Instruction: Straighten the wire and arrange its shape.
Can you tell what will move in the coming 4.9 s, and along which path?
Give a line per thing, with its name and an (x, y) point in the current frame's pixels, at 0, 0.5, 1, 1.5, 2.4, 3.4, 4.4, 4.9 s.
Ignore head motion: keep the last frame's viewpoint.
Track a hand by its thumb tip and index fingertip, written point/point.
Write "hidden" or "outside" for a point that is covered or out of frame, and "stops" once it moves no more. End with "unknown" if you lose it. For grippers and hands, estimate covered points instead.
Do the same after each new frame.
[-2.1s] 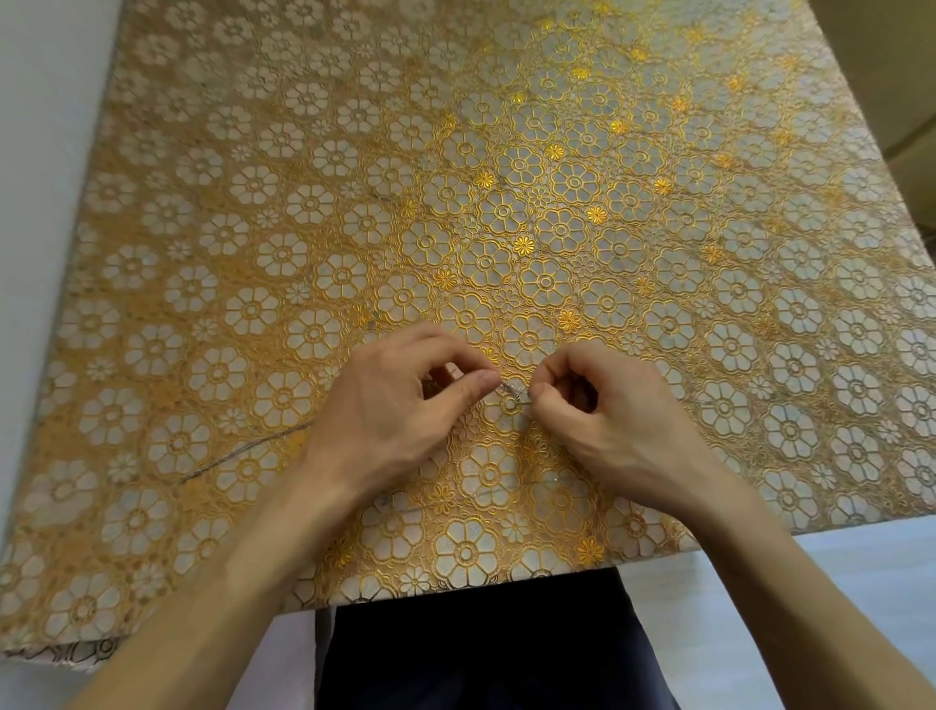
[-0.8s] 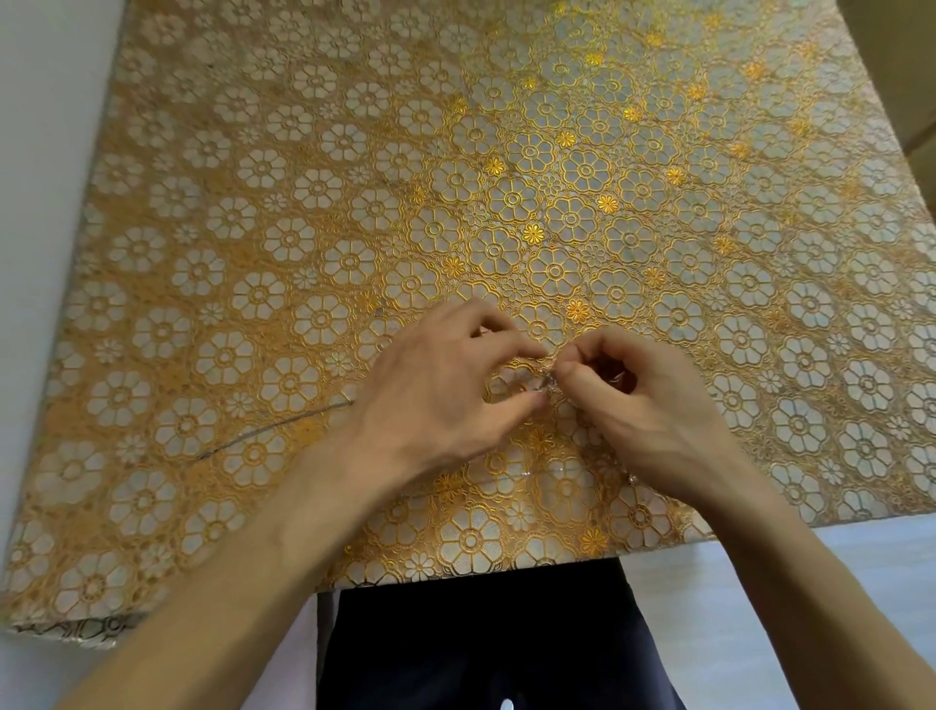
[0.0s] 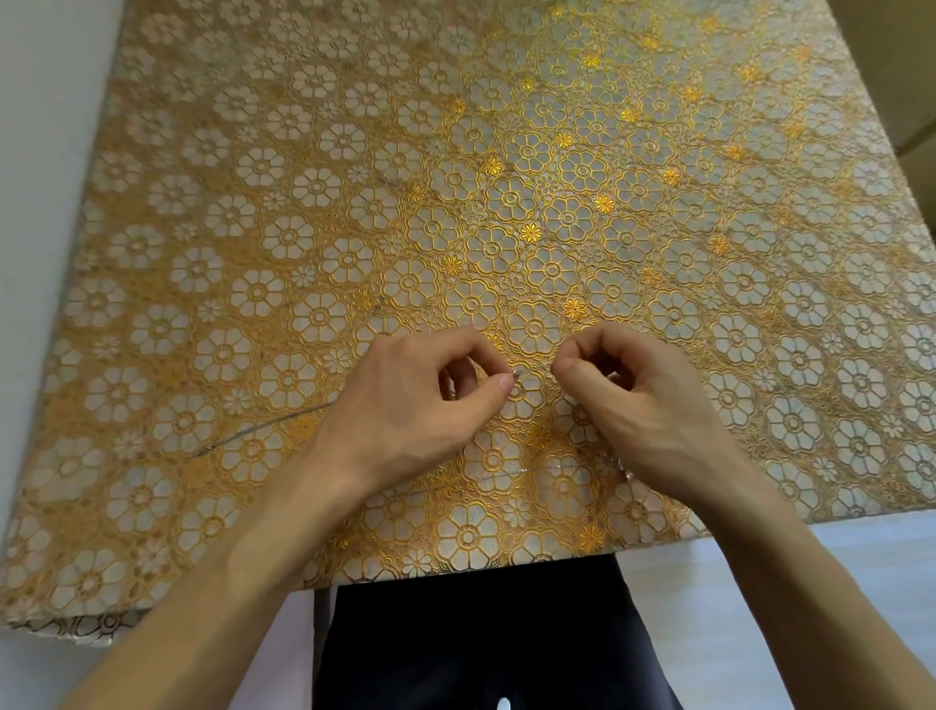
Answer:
thin silver wire chain with small beads: (529, 370) (532, 385) (542, 382) (525, 393) (529, 387) (535, 357) stops
left hand: (512, 378)/(506, 382) (532, 364)/(531, 359) (548, 372)/(540, 380) (535, 368)/(530, 374) (520, 348)/(522, 360) (526, 334)/(534, 344) (531, 337)/(535, 349) (518, 353)/(518, 310)
right hand: (556, 358)/(557, 378) (553, 374)/(554, 386) (557, 374)/(558, 385) (531, 384)/(530, 354) (539, 388)/(550, 393) (546, 371)/(550, 372) (540, 362)/(545, 379) (560, 334)/(557, 355)

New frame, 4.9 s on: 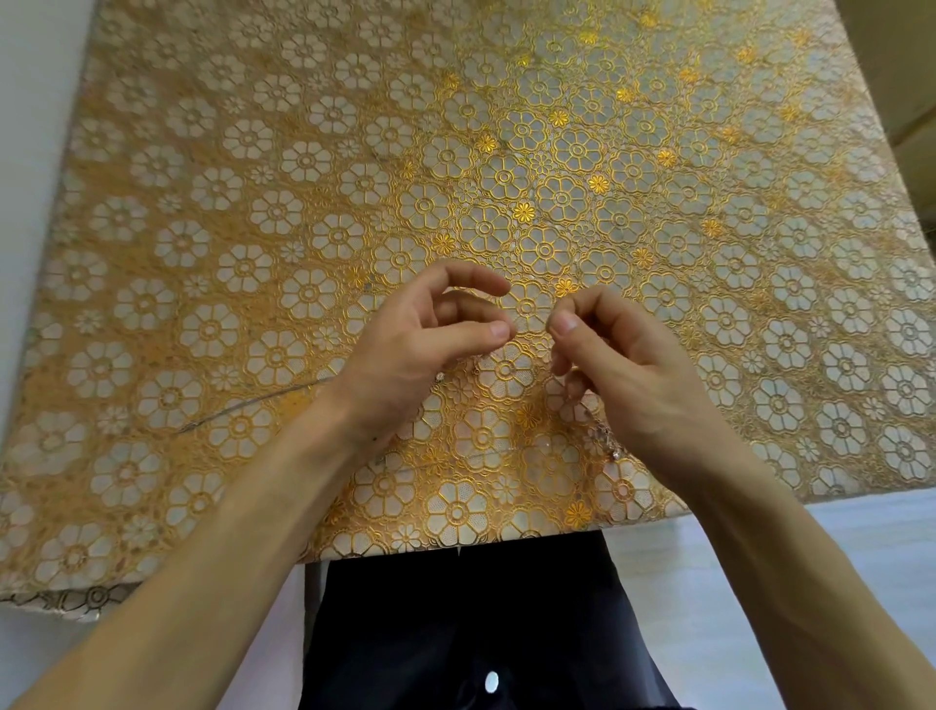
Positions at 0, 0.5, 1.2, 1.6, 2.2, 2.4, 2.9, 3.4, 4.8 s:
thin silver wire chain with small beads: (529, 331) (531, 345) (532, 334) (554, 339) (508, 338) (527, 343) (583, 361) (573, 342) (548, 353)
left hand: (509, 329)/(509, 287) (534, 351)/(524, 292) (521, 350)/(529, 317) (508, 335)/(511, 337) (448, 318)/(446, 325) (443, 350)/(435, 361) (441, 370)/(433, 374) (568, 353)/(582, 335) (547, 324)/(541, 339)
right hand: (552, 311)/(548, 333) (577, 290)/(568, 304) (602, 281)/(596, 293) (604, 276)/(604, 285) (588, 290)/(578, 274) (601, 310)/(594, 294) (606, 351)/(591, 314) (591, 329)/(577, 284) (588, 349)/(571, 283)

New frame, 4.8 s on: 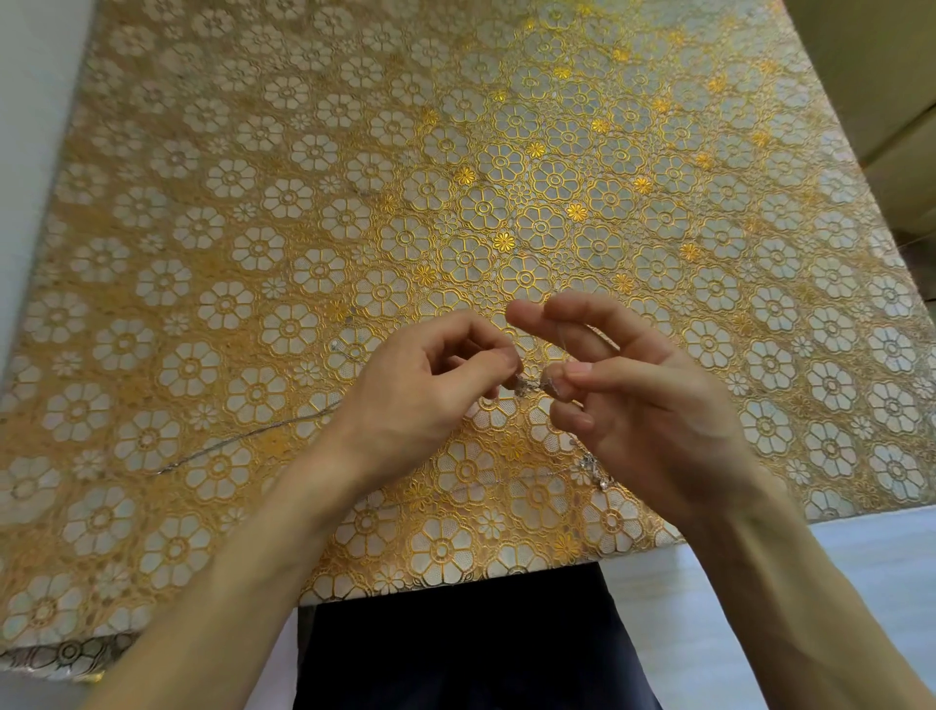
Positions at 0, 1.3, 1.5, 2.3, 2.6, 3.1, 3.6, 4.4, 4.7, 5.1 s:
thin silver wire chain with small beads: (525, 385) (538, 392) (531, 386) (518, 370) (530, 380) (537, 362) (517, 387) (534, 372) (524, 365) (520, 351)
left hand: (523, 357)/(518, 370) (518, 362)/(523, 385) (517, 338)/(535, 358) (472, 340)/(486, 361) (480, 377)/(478, 398) (438, 362)/(421, 378) (443, 371)/(413, 381) (506, 354)/(500, 341) (502, 348)/(500, 332) (494, 335)/(494, 321)
right hand: (565, 380)/(545, 315) (544, 394)/(526, 333) (534, 403)/(511, 348) (542, 388)/(531, 330) (552, 375)/(546, 319) (564, 366)/(566, 318) (575, 368)/(570, 352) (602, 361)/(591, 346) (559, 378)/(553, 375) (554, 362)/(554, 364)

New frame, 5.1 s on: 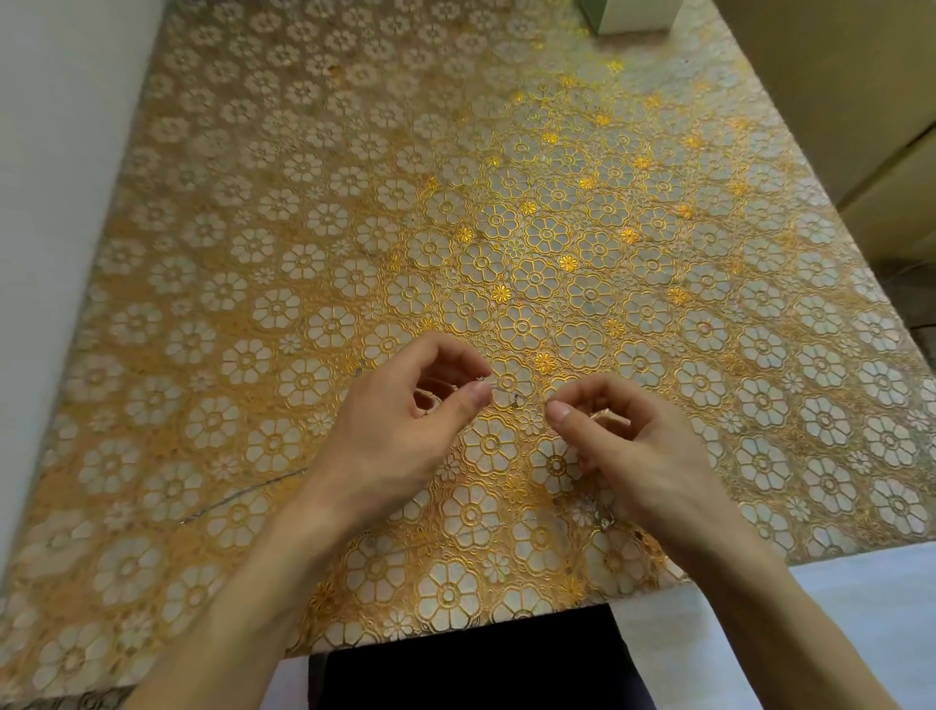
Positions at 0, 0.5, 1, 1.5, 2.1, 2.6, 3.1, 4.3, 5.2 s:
thin silver wire chain with small beads: (516, 398) (519, 400) (510, 419) (511, 417) (510, 409) (516, 387) (524, 389) (506, 399) (462, 353)
left hand: (491, 384)/(491, 372) (489, 401)/(524, 400) (507, 419)/(515, 420) (511, 411)/(516, 421) (503, 400)/(505, 405) (505, 381)/(506, 380) (504, 372)/(513, 374) (476, 386)/(483, 395) (470, 354)/(473, 348)
right hand: (549, 408)/(548, 409) (559, 390)/(550, 396) (554, 386)/(552, 402) (526, 419)/(517, 398) (521, 424)/(526, 432) (536, 391)/(538, 400) (545, 387)/(546, 385) (601, 366)/(596, 373) (627, 376)/(626, 393)

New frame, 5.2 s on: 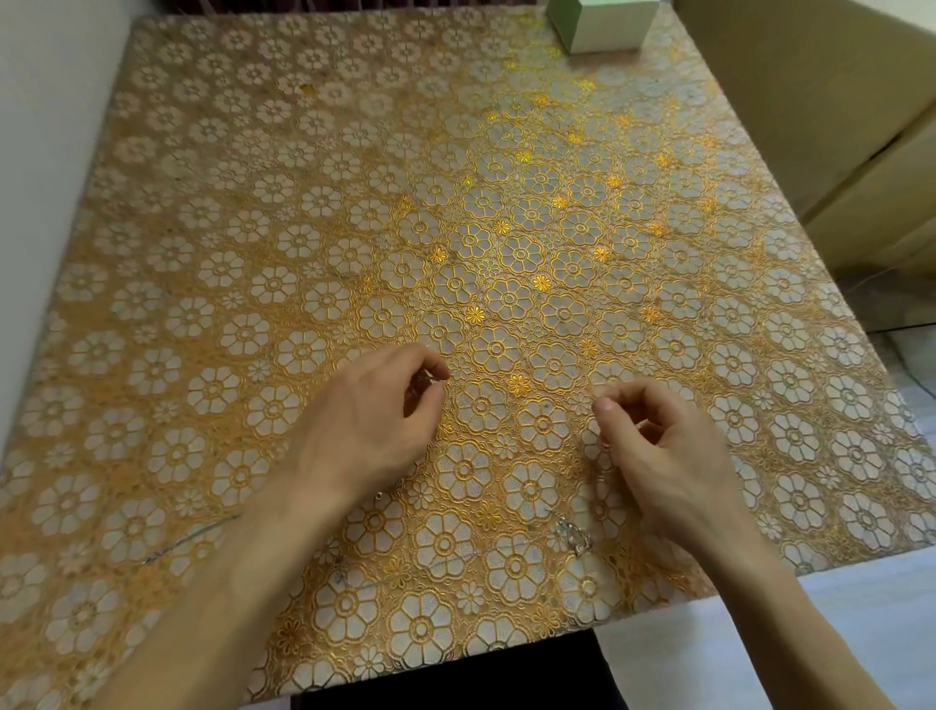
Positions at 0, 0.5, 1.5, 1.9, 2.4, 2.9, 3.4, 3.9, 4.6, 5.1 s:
thin silver wire chain with small beads: (434, 379) (533, 406) (526, 407) (536, 405) (530, 408) (528, 399) (529, 384) (524, 392) (522, 393) (518, 386)
left hand: (442, 379)/(446, 373) (556, 420)/(554, 403) (525, 411)/(523, 414) (523, 411)/(523, 411) (523, 411)/(522, 407) (514, 399)/(525, 391) (520, 388)/(525, 372) (522, 393)/(523, 385) (522, 390)/(518, 392) (516, 380)/(513, 386)
right hand: (599, 400)/(598, 417) (603, 412)/(604, 424) (577, 393)/(579, 373) (538, 424)/(538, 425) (532, 419)/(531, 416) (540, 408)/(539, 409) (541, 393)/(540, 389) (533, 395)/(534, 393) (532, 393)/(531, 394) (523, 388)/(525, 390)

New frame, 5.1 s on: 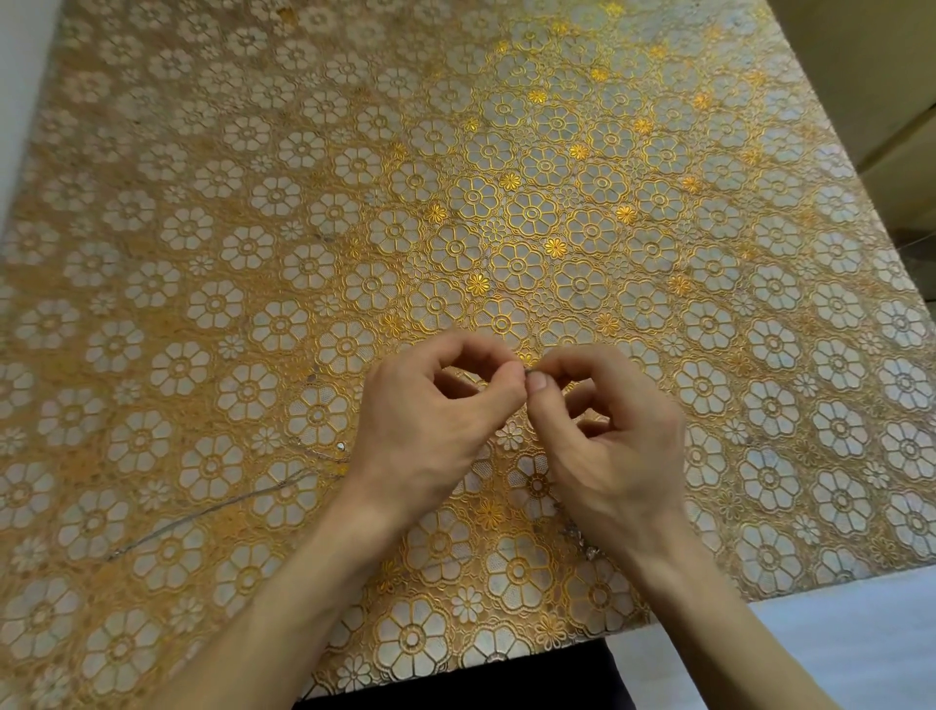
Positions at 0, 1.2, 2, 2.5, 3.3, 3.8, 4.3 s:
thin silver wire chain with small beads: (526, 372) (524, 376) (513, 381) (511, 383) (477, 381) (492, 390) (500, 399)
left hand: (523, 365)/(520, 371) (524, 375)/(521, 374) (516, 382)/(509, 375) (511, 381)/(508, 380) (474, 374)/(484, 377) (491, 379)/(490, 381) (485, 384)/(489, 390)
right hand: (532, 374)/(534, 377) (528, 378)/(528, 377) (520, 381)/(519, 377) (521, 384)/(518, 382) (486, 404)/(487, 356) (492, 410)/(488, 404) (526, 405)/(527, 418)

